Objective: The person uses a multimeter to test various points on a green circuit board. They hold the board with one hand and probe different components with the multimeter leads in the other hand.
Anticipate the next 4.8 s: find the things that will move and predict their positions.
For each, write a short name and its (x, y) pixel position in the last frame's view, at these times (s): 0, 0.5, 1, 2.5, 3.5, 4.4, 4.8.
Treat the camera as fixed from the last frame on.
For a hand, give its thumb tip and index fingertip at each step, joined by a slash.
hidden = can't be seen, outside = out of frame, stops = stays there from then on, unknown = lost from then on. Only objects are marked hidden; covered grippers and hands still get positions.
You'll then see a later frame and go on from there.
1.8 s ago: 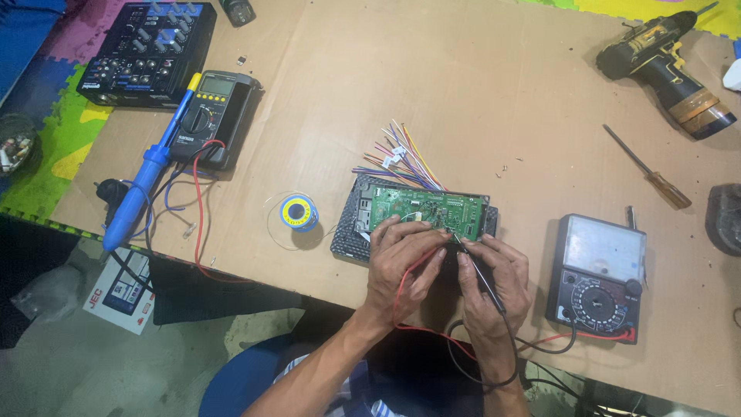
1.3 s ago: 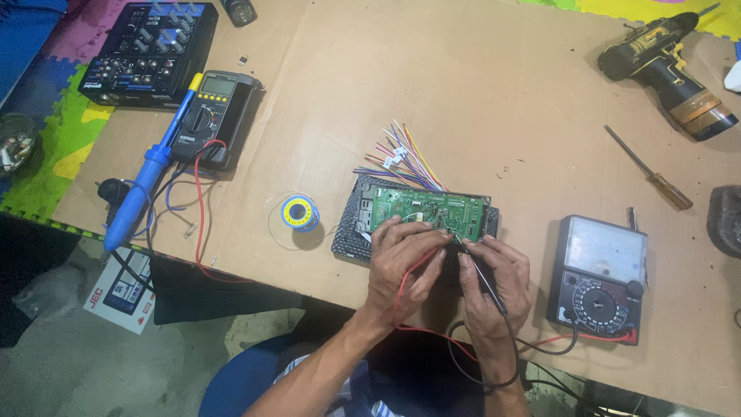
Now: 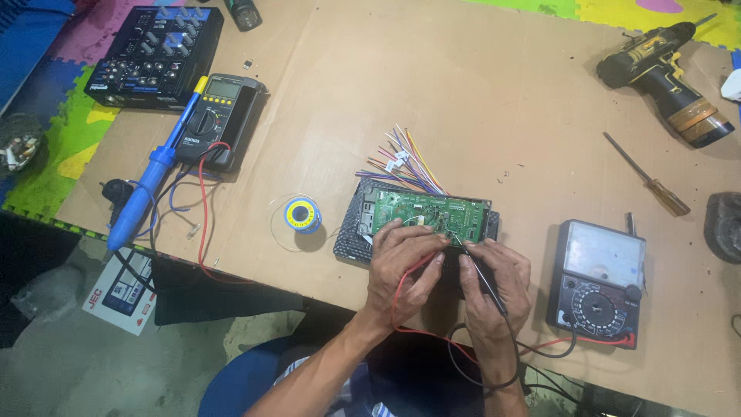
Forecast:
right hand: (464, 258)/(470, 247) (463, 257)/(470, 248) (464, 256)/(469, 246) (459, 260)/(465, 248) (456, 251)/(460, 242) (452, 247)/(454, 242) (456, 246)/(462, 239)

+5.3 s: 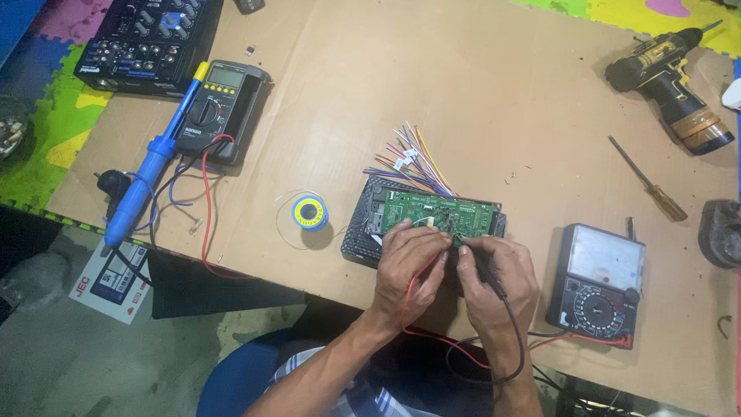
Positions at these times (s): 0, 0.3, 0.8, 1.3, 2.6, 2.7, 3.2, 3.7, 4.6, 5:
black multimeter probe: (486, 273) (476, 275) (484, 289) (476, 284) (475, 282) (476, 283) (479, 274) (475, 277) (469, 276) (468, 274)
right hand: (465, 250)/(470, 242) (461, 251)/(467, 243) (468, 258)/(473, 249) (460, 257)/(465, 249) (458, 258)/(464, 250) (459, 258)/(464, 250) (459, 248)/(467, 244) (452, 249)/(459, 245) (445, 249)/(453, 245) (444, 249)/(451, 245)

